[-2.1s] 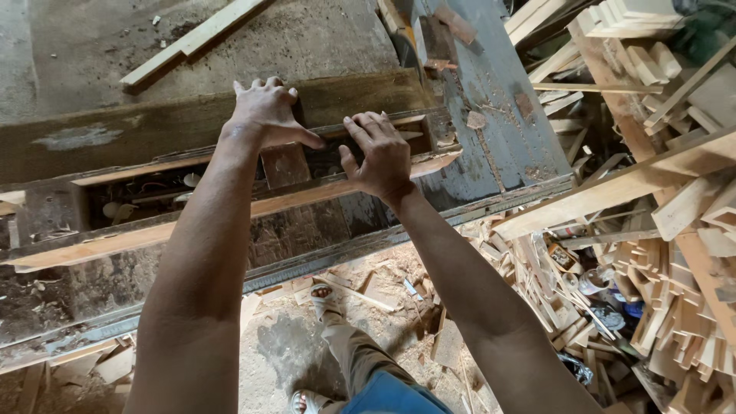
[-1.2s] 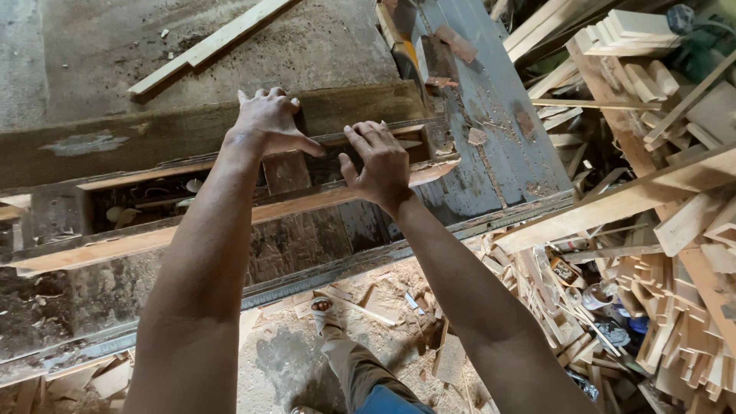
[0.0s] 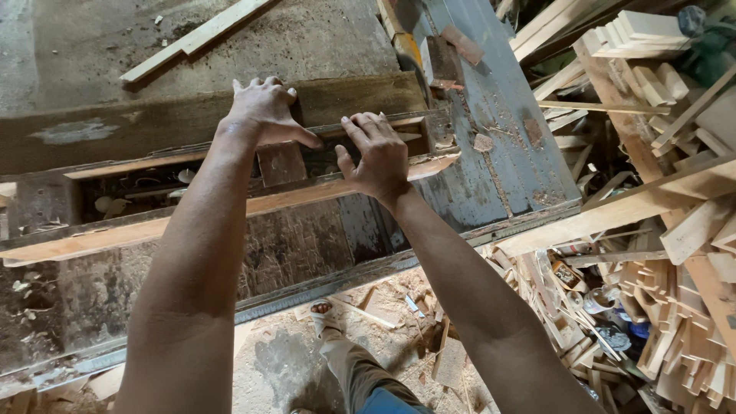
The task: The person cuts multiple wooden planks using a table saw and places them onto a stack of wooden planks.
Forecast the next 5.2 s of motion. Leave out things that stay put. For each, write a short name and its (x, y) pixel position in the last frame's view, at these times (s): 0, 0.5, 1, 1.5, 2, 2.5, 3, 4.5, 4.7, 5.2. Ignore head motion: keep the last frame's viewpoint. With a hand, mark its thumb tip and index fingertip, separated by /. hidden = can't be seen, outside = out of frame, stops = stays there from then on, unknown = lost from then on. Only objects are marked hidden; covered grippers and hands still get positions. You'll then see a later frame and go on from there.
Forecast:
long dark brown plank: (136, 127) (134, 109) (71, 169) (79, 233) (153, 229) stops
pale notched wooden stick: (199, 37) (199, 37) (199, 37) (199, 37) (253, 67) outside (644, 163) (578, 155) (562, 139) (564, 131)
wooden crosscut sled with box fence: (173, 80) (168, 52) (88, 61) (103, 99) (137, 80) (98, 78) (150, 100) stops
left hand: (319, 155)/(296, 102) (315, 144)/(293, 89) (326, 187)/(301, 129) (341, 225)/(314, 182) (203, 140)/(180, 139) (224, 182)/(232, 185) (471, 316)/(462, 322) (423, 246)/(423, 261) stops
right hand: (341, 156)/(343, 126) (336, 145)/(340, 115) (337, 187)/(347, 156) (358, 242)/(370, 217) (364, 234)/(376, 218) (362, 238)/(376, 217) (526, 286)/(519, 293) (576, 164)/(584, 165) (556, 149)/(564, 152) (564, 145)/(572, 144)

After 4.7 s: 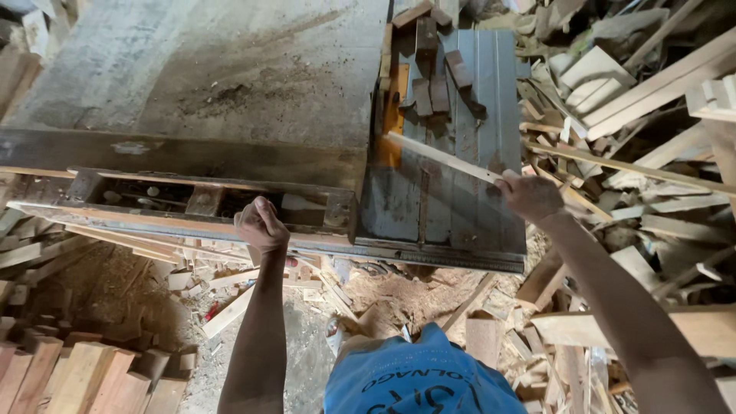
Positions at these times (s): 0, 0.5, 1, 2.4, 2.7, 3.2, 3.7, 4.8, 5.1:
pale notched wooden stick: (471, 169) (480, 164) (496, 109) (465, 70) (449, 67) (475, 45) (448, 86) (442, 11) (518, 6)
wooden crosscut sled with box fence: (195, 86) (195, 86) (195, 86) (195, 86) (195, 86) (191, 83) (191, 84) (213, 74) (211, 78)
reddish-brown offcut block: (458, 69) (458, 69) (470, 63) (488, 41) (488, 41) (488, 41) (488, 41) (499, 32) hidden
dark brown offcut block: (438, 94) (438, 94) (448, 70) (468, 38) (468, 38) (468, 38) (468, 38) hidden hidden
left hand: (260, 207)/(275, 227) (261, 207)/(277, 227) (259, 202)/(275, 224) (262, 197)/(282, 224) (283, 200)/(288, 221) (361, 218)/(346, 232) (363, 212)/(349, 228) (363, 199)/(351, 217) (361, 201)/(352, 216)
right hand: (496, 187)/(514, 194) (515, 187)/(528, 189) (519, 127)/(531, 137) (489, 97)/(493, 107) (485, 93)/(495, 108) (492, 72)/(496, 86) (485, 104)/(493, 107) (458, 31)/(464, 33) (515, 33)/(522, 27)

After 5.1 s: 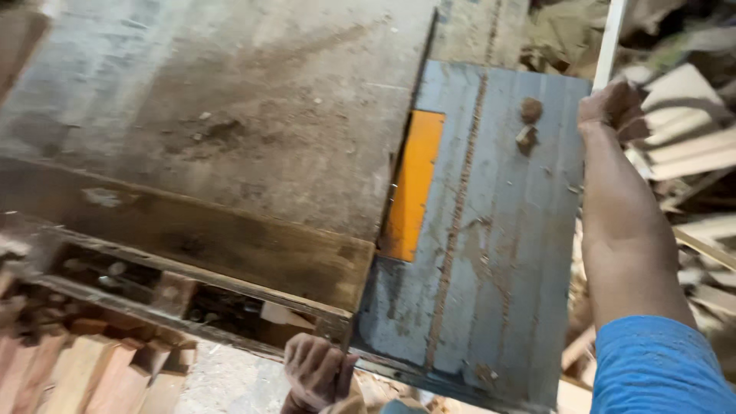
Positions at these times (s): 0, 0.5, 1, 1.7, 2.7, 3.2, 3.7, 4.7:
long dark brown plank: (121, 209) (121, 209) (121, 209) (121, 209) (133, 197) (135, 203) (126, 199) (32, 182)
pale notched wooden stick: (609, 46) (599, 141) (640, 195) (311, 223) (236, 100) stops
wooden crosscut sled with box fence: (195, 127) (201, 135) (162, 139) (77, 130) stops
left hand: (354, 362)/(341, 372) (352, 368)/(336, 380) (359, 371)/(337, 373) outside (30, 287)/(44, 291) (41, 214)/(68, 213) outside/(52, 216) outside
right hand: (599, 93)/(613, 90) (632, 203)/(625, 221) (613, 349)/(615, 349) outside/(250, 404) (128, 231)/(159, 198) (132, 234)/(171, 201) (127, 233)/(144, 203) (188, 205)/(205, 185)

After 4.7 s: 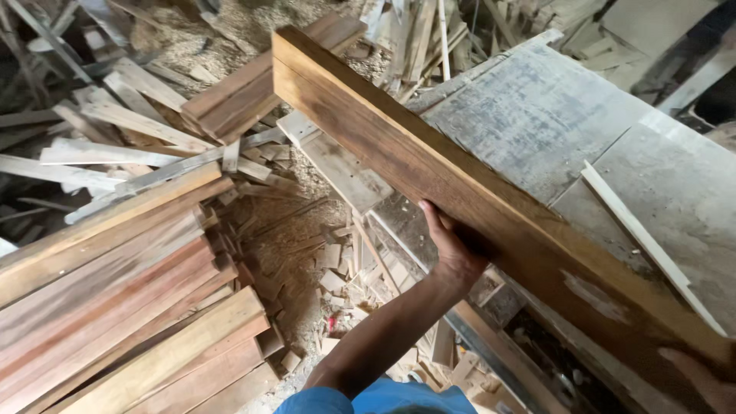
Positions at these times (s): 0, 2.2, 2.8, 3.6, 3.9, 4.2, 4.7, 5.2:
long dark brown plank: (529, 236) (610, 310) (556, 339) (534, 313) (524, 307) (608, 393) (600, 385) (558, 357)
left hand: (422, 208)/(475, 193) (524, 361)/(503, 333) (626, 378)/(583, 339) (590, 364)/(572, 329) (594, 359)/(558, 329) (586, 364)/(557, 316) (595, 375)/(564, 330) (584, 388)/(551, 344)
right hand: (667, 353)/(686, 343) outside outside outside outside outside outside outside

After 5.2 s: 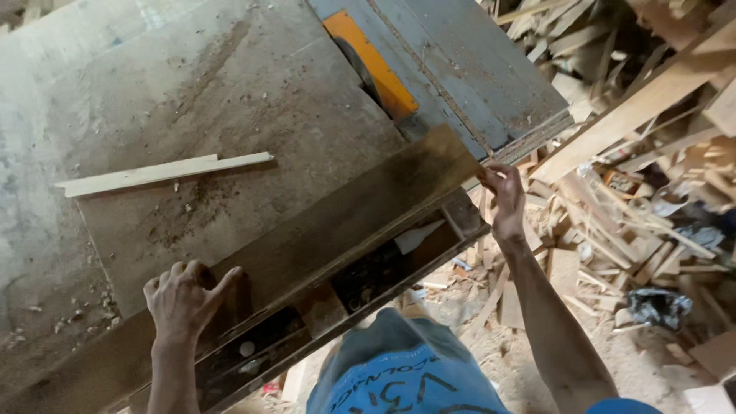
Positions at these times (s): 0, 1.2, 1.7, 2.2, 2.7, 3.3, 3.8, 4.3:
long dark brown plank: (190, 316) (175, 329) (167, 285) (160, 257) (138, 246) (124, 229) (95, 214) (21, 200)
wooden crosscut sled with box fence: (132, 213) (126, 201) (118, 161) (118, 135) (101, 131) (93, 121) (71, 115) outside
left hand: (241, 281)/(208, 288) (324, 316)/(291, 231) (302, 273)/(278, 202) (284, 251)/(265, 182) (275, 231)/(257, 166) (264, 212)/(247, 149) (249, 187)/(230, 130) (213, 146)/(182, 89)
right hand: (499, 185)/(489, 174) (452, 284)/(468, 227) (331, 249)/(337, 227) (311, 226)/(322, 199) (301, 207)/(309, 184) (288, 188)/(298, 165) (273, 165)/(280, 140) (233, 134)/(245, 92)

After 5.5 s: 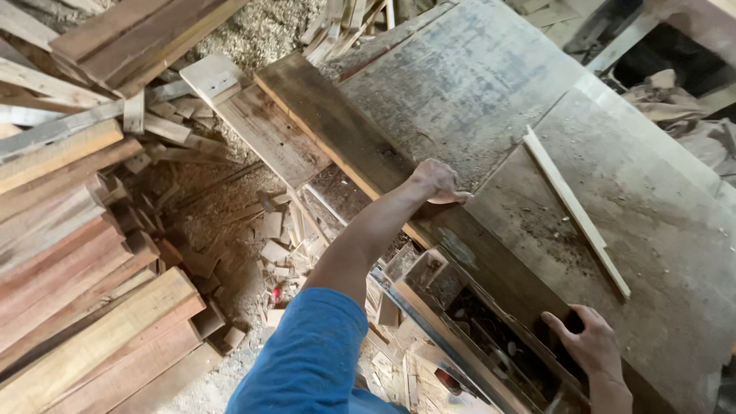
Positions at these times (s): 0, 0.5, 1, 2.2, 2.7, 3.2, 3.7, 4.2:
long dark brown plank: (466, 236) (461, 206) (382, 268) (247, 404) outside (53, 393) outside outside
left hand: (476, 202)/(441, 200) (493, 211)/(457, 194) (340, 364)/(306, 358) outside outside outside outside outside
right hand: (546, 321)/(567, 314) (589, 348)/(631, 354) outside/(635, 403) outside/(188, 401) outside/(158, 409) outside outside outside

